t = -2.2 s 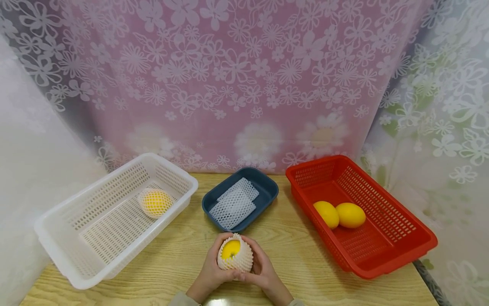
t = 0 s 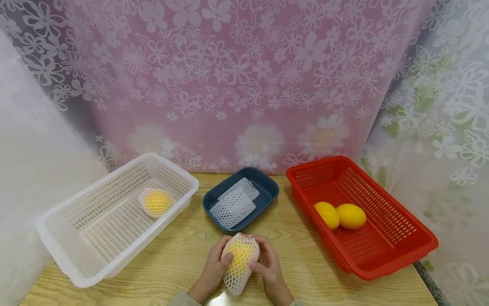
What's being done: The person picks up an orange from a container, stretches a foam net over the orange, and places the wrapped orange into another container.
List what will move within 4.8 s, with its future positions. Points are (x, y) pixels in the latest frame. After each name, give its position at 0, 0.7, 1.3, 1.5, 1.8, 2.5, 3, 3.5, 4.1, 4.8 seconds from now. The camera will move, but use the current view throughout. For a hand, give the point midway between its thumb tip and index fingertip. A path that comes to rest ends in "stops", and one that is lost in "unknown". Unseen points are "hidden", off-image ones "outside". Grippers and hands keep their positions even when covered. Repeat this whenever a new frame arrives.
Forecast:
orange in white foam net: (240, 258) (248, 241) (247, 242) (246, 243) (246, 244) (250, 247) (245, 248) (244, 247) (244, 243) (233, 232)
left hand: (243, 245) (246, 247) (246, 246) (247, 246) (247, 247) (243, 243) (245, 244) (244, 245) (247, 240) (237, 233)
right hand: (255, 247) (267, 237) (265, 238) (265, 238) (263, 240) (264, 241) (259, 243) (257, 242) (257, 237) (251, 223)

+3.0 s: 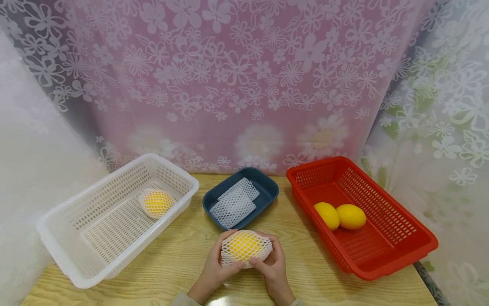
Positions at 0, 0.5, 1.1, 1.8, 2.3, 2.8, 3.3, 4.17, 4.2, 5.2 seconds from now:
orange in white foam net: (245, 248) (244, 247) (244, 243) (233, 232) (228, 232) (200, 225) (160, 211) (131, 206) (132, 206) (129, 223)
left hand: (245, 245) (245, 245) (247, 241) (237, 233) (230, 231) (199, 216) (158, 200) (140, 188) (140, 188) (142, 204)
right hand: (259, 243) (257, 243) (257, 237) (251, 223) (246, 223) (218, 216) (182, 202) (153, 201) (153, 200) (139, 209)

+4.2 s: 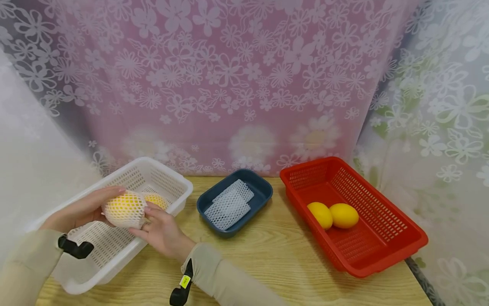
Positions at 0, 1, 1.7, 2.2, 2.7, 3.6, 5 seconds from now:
orange in white foam net: (125, 209) (122, 227) (116, 237) stops
left hand: (134, 191) (136, 207) (133, 219) (126, 217) unknown
right hand: (146, 203) (132, 212) (124, 219) (131, 218) (155, 214) (254, 206) (356, 221)

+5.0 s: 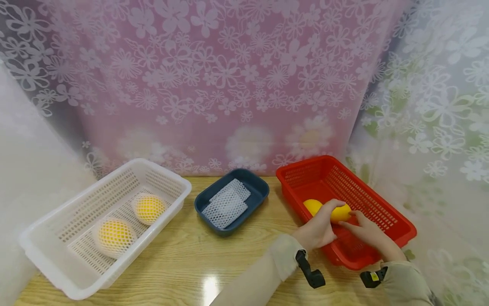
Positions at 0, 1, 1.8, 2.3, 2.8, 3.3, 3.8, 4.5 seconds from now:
yellow orange: (338, 212) (338, 212) (345, 217) (349, 213) (355, 205) (336, 203) (297, 210) (240, 243)
left hand: (349, 203) (348, 209) (350, 209) (354, 208) (348, 199) (321, 203) (287, 208) (238, 227)
right hand: (350, 217) (348, 212) (346, 218) (352, 214) (357, 204) (339, 204) (301, 211) (244, 242)

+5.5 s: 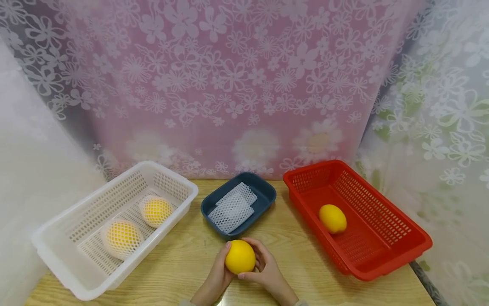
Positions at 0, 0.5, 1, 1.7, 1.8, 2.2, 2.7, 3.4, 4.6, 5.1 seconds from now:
yellow orange: (240, 257) (245, 257) (246, 253) (249, 253) (250, 256) (249, 261) (248, 260) stops
left hand: (242, 240) (238, 242) (245, 242) (250, 250) (252, 253) (255, 259) stops
right hand: (247, 252) (249, 252) (255, 247) (260, 245) (259, 247) (253, 254) (250, 253) (264, 237) (246, 206) (242, 207)

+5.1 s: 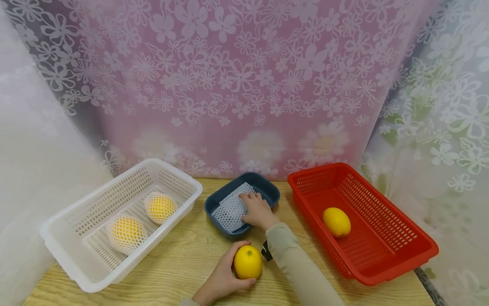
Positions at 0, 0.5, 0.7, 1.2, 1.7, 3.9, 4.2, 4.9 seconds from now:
white foam net: (232, 212) (232, 213) (231, 214) (235, 208) (236, 211) (230, 257) (233, 260) (247, 266)
right hand: (245, 207) (246, 209) (247, 209) (254, 204) (256, 210) (251, 231) (250, 232) (251, 235)

